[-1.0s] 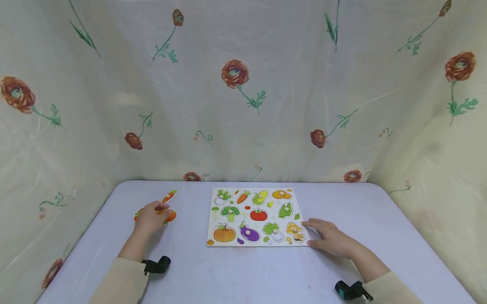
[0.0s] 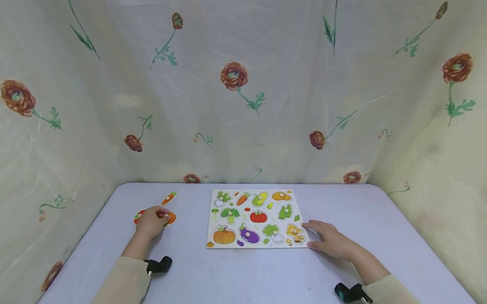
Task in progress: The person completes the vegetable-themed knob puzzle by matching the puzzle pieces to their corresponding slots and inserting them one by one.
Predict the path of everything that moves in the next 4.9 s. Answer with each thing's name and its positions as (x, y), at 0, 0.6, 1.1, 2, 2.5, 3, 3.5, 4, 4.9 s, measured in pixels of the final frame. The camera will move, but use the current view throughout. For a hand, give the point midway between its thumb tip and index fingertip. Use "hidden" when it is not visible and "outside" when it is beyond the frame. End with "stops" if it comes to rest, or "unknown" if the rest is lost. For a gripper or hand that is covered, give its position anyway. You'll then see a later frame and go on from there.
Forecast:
orange pumpkin puzzle piece: (168, 218) (170, 218) (180, 218) (206, 225) (215, 232) (219, 235) (223, 236) stops
left hand: (183, 212) (185, 211) (196, 211) (220, 218) (229, 222) (233, 226) (237, 227) stops

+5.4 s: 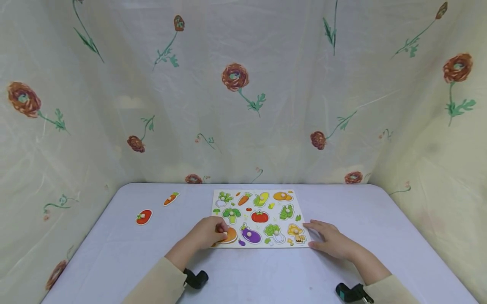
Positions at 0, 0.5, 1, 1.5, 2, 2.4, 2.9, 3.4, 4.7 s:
left hand: (238, 229) (238, 230) (238, 230) (229, 221) (208, 200) (194, 194) (188, 191) (185, 195) (189, 197)

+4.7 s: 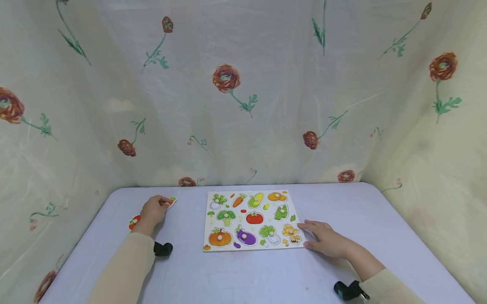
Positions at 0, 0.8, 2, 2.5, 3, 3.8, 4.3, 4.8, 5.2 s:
orange carrot puzzle piece: (169, 203) (190, 205) (226, 197) (236, 200) stops
left hand: (183, 200) (204, 203) (240, 194) (245, 196) (247, 197) (248, 197) (248, 195) (237, 194) (226, 194)

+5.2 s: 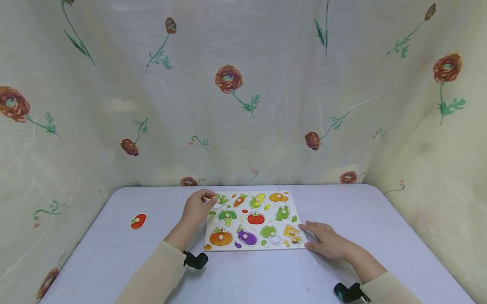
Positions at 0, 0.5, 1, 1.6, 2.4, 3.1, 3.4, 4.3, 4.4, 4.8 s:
red tomato puzzle piece: (138, 221) (138, 221) (138, 221) (138, 221) (140, 220) (140, 220) (141, 220) (158, 211) (162, 210) (179, 209)
left hand: (227, 194) (211, 194) (181, 199) (156, 208) (155, 214) (156, 215) (157, 215) (173, 206) (176, 205) (193, 203)

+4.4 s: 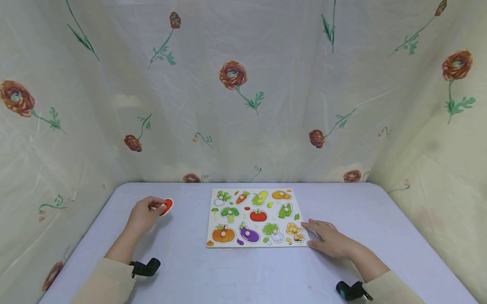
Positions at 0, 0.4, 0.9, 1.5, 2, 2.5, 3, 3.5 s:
red tomato puzzle piece: (165, 206) (182, 205) (203, 206) (231, 206) (248, 209) (256, 213) (260, 216) hidden
left hand: (179, 201) (196, 200) (216, 200) (242, 200) (258, 203) (266, 207) (268, 209) unknown

